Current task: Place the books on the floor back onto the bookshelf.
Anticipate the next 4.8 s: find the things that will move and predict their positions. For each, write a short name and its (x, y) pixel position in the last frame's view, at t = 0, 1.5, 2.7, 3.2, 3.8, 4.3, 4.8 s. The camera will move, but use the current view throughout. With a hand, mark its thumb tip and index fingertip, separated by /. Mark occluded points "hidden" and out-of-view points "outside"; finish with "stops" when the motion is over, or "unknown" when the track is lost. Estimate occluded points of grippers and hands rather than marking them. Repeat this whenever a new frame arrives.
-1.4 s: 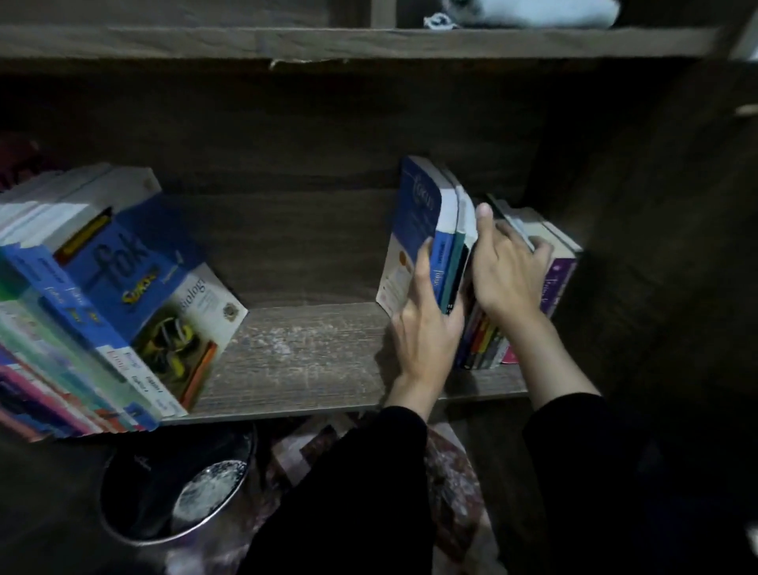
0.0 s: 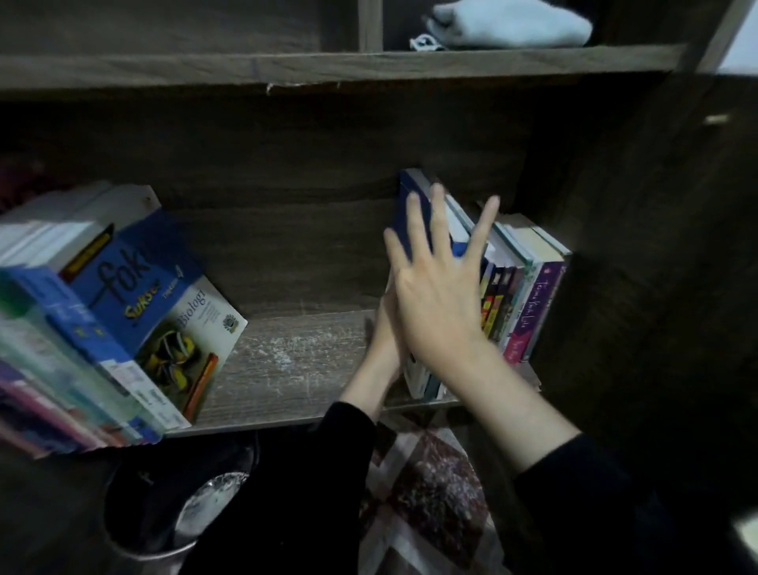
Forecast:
blue and teal book bunch: (420, 231) (441, 285) stops
blue Fokus Biologi book bunch: (130, 308) (105, 306) (382, 273) (400, 274) (390, 276) (284, 314) (284, 314)
PBD Plus and Fokus book bunch: (53, 368) (53, 368) (53, 368) (53, 368) (53, 368) (53, 368) (38, 318)
left hand: (421, 298)/(420, 271) (126, 303)/(24, 238) (434, 339)/(377, 270) (413, 401)/(367, 318) (390, 365)/(372, 319) (21, 311)/outside (35, 303)/outside
right hand: (398, 266)/(393, 213) (424, 305)/(459, 217) (455, 264)/(468, 223) (368, 353)/(428, 295) (373, 352)/(424, 298) (182, 358)/(193, 278) (340, 265)/(366, 178)

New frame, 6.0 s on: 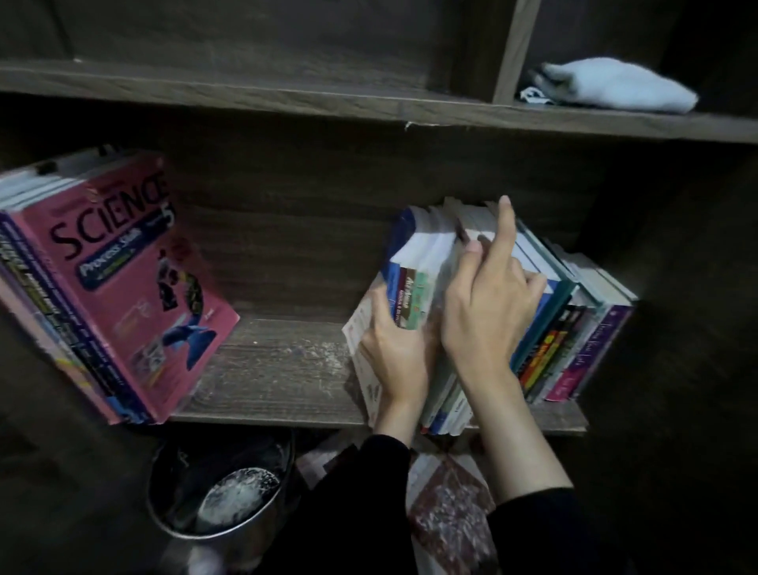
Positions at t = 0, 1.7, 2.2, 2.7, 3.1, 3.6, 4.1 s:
PBD Plus and Fokus book bunch: (403, 290) (429, 311) (424, 310) (399, 314) stops
pink Science book bunch: (124, 285) (124, 285) (124, 285) (138, 268) (120, 268) (108, 277) (123, 271)
Modul SPM book bunch: (47, 344) (47, 344) (47, 344) outside outside outside (44, 271)
right hand: (482, 240)/(514, 195) (438, 263)/(453, 255) (442, 273)/(452, 243) (161, 303)/(186, 246) (19, 261)/(95, 185) outside/(49, 159) (4, 271)/(95, 156)

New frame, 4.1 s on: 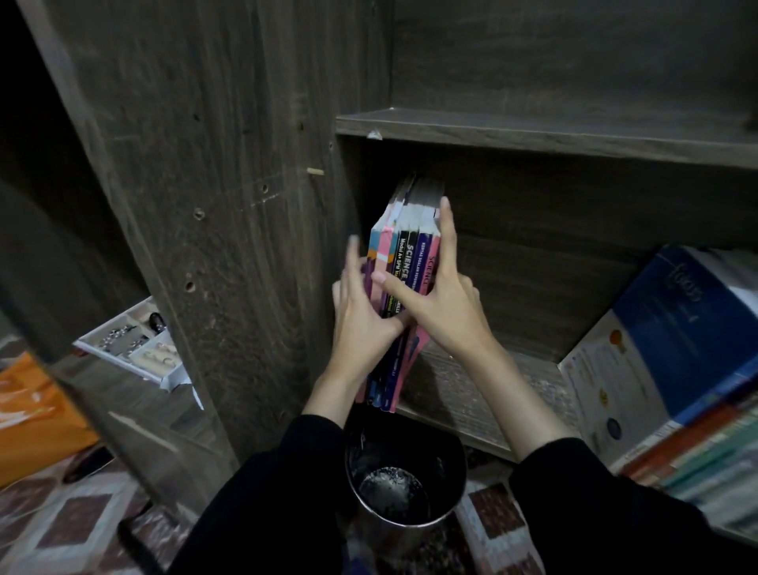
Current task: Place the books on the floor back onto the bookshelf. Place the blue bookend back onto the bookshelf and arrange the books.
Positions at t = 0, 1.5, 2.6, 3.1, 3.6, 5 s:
pink Science book bunch: (412, 279) (739, 369) (634, 417) stops
Modul SPM book bunch: (381, 273) (620, 325) (614, 340) stops
left hand: (421, 304)/(357, 232) (661, 457)/(603, 342) (484, 475)/(499, 463) outside outside outside
right hand: (375, 271)/(450, 189) (719, 368)/outside (568, 490)/(572, 455) outside outside outside

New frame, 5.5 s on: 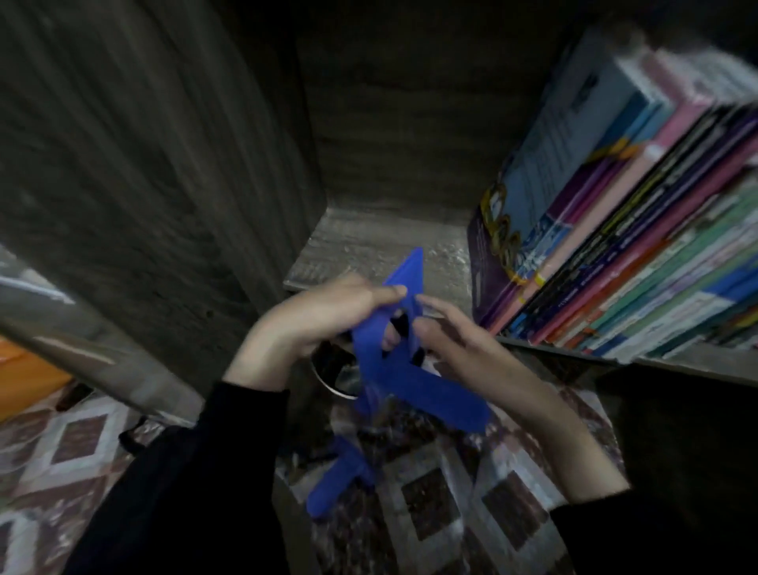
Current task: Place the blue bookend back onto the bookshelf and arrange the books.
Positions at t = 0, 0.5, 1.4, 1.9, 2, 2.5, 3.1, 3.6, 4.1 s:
Modul SPM book bunch: (563, 190) (563, 190) (563, 190) (563, 190) (563, 190) (563, 190) (545, 174) (523, 160) (468, 176)
blue bookend: (403, 356) (324, 218) (324, 197) (326, 194) (329, 192) (344, 183) stops
left hand: (405, 290)/(403, 326) (317, 158)/(329, 178) (311, 192)/(294, 134) (320, 193)/(295, 129) (323, 190)/(298, 126) (664, 92)/(681, 14) (628, 148)/(667, 67) (621, 132)/outside (502, 133)/(481, 38)
right hand: (411, 326)/(403, 307) (349, 281)/(369, 256) (334, 254)/(362, 227) (346, 251)/(366, 228) (367, 242)/(373, 220) (710, 178)/(738, 125) (669, 148)/(684, 70) (511, 247)/(641, 147) (432, 280)/(472, 219)

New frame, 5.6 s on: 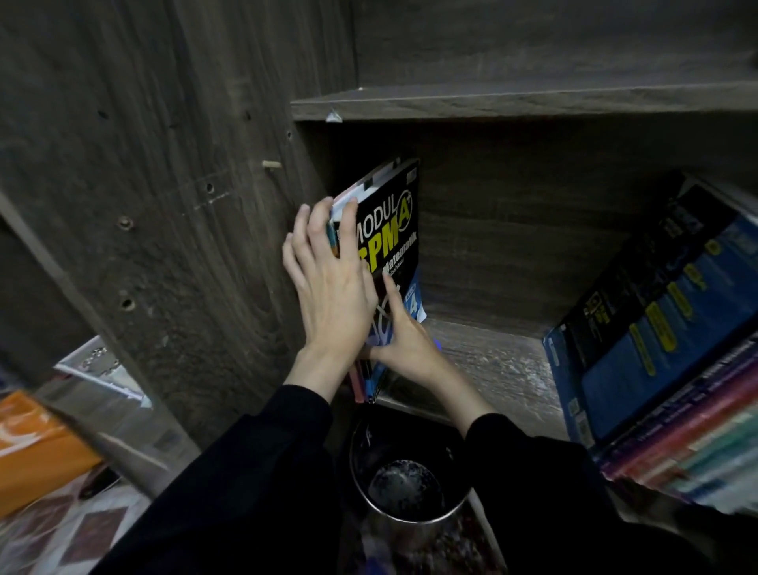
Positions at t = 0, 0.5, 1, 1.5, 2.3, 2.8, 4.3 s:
left hand: (357, 265)/(345, 200) (360, 262)/(357, 192) (356, 271)/(355, 193) (371, 275)/(380, 185) (341, 265)/(330, 209) (340, 257)/(327, 203) (658, 307)/(655, 232)
right hand: (343, 351)/(385, 263) (360, 334)/(380, 246) (361, 328)/(394, 244) (372, 327)/(407, 242) (328, 381)/(380, 292) (360, 377)/(389, 316) outside

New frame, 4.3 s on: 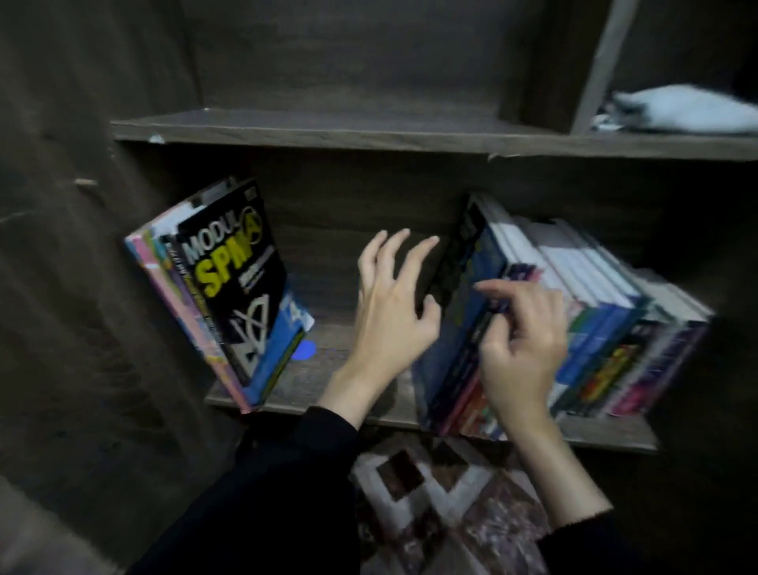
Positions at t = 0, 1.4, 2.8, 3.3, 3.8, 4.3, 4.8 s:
PBD Plus and Fokus book bunch: (545, 273) (545, 273) (545, 273) (545, 273) (511, 308) (517, 324) (475, 308)
pink Science book bunch: (474, 308) (300, 293) (258, 280) (247, 288) stops
Modul SPM book bunch: (225, 290) (225, 290) (169, 284) (176, 304) stops
left hand: (427, 292)/(427, 237) (288, 265)/(274, 213) (264, 333)/(167, 316) (383, 309)/(353, 260) (574, 315)/(576, 275) (559, 311)/(542, 285) (516, 302)/(478, 232)
right hand: (504, 319)/(482, 285) (289, 392)/(313, 331) (248, 412)/(286, 328) (426, 353)/(407, 327) (572, 356)/(606, 293) (555, 357)/(584, 296) (435, 398)/(490, 340)

